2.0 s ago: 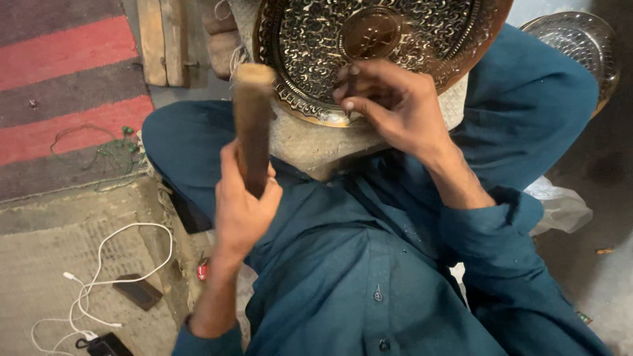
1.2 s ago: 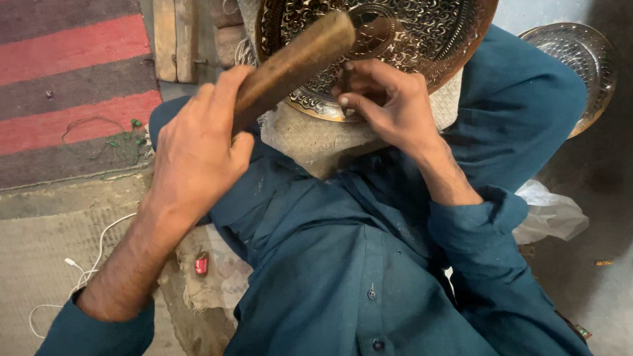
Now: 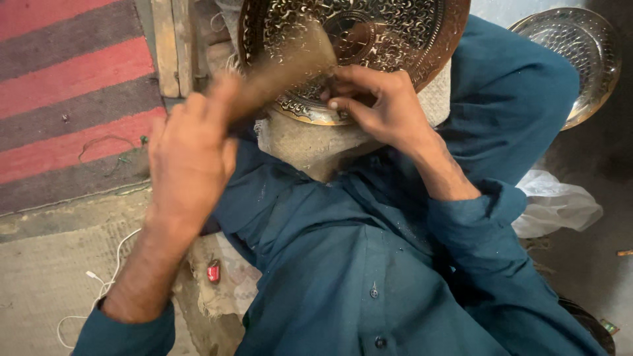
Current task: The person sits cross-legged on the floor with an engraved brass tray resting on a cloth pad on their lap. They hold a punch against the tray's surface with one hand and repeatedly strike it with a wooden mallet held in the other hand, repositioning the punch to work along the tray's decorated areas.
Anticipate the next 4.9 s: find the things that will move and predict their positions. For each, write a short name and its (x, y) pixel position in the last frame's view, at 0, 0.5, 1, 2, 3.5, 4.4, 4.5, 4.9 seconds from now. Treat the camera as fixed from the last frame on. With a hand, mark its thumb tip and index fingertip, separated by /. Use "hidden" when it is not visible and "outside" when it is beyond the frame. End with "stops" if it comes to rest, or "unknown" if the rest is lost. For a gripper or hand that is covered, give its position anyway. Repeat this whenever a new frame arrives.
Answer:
wooden mallet stick: (247, 99) (241, 104) (230, 88) hidden (168, 127) (258, 133) (262, 132) (261, 109)
small metal punch: (334, 93) (332, 93) (330, 92) (371, 64) (360, 71) (351, 89) stops
right hand: (336, 102)/(330, 76) (336, 103)/(328, 76) (335, 101)/(326, 77) (369, 78)/(366, 52) (364, 83)/(360, 57) (350, 98)/(344, 69) stops

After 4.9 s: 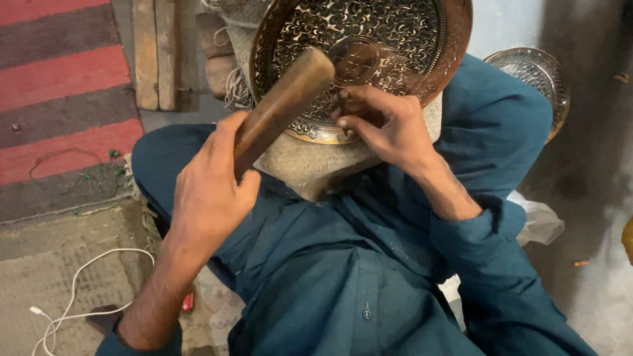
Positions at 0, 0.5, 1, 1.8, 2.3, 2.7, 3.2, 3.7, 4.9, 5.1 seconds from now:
wooden mallet stick: (259, 131) (249, 126) (255, 115) (253, 121) (246, 117) (249, 131) (238, 114) (237, 113) (258, 144) (268, 145)
left hand: (250, 167)/(240, 111) (238, 157)/(243, 95) (242, 155)/(239, 88) (239, 162)/(238, 97) (235, 157)/(229, 88) (233, 166)/(235, 106) (244, 156)/(219, 96) (235, 155)/(226, 99) (264, 186)/(240, 139) (255, 191)/(249, 138)

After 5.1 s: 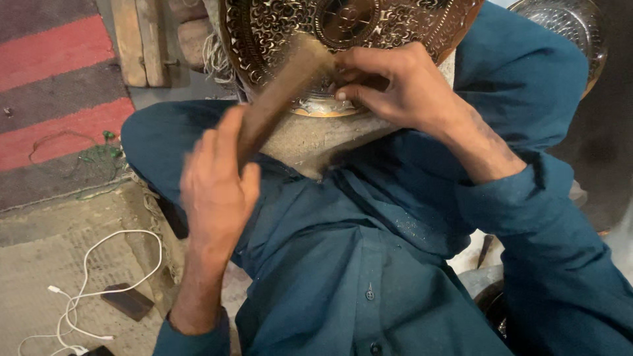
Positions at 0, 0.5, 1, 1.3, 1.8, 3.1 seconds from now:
wooden mallet stick: (262, 117) (238, 103) (256, 112) (252, 110) (233, 107) (255, 115)
left hand: (251, 167)/(240, 109) (244, 149)/(210, 93) (243, 155)/(228, 97) (248, 158)/(232, 100) (235, 150)/(203, 97) (245, 156)/(232, 96)

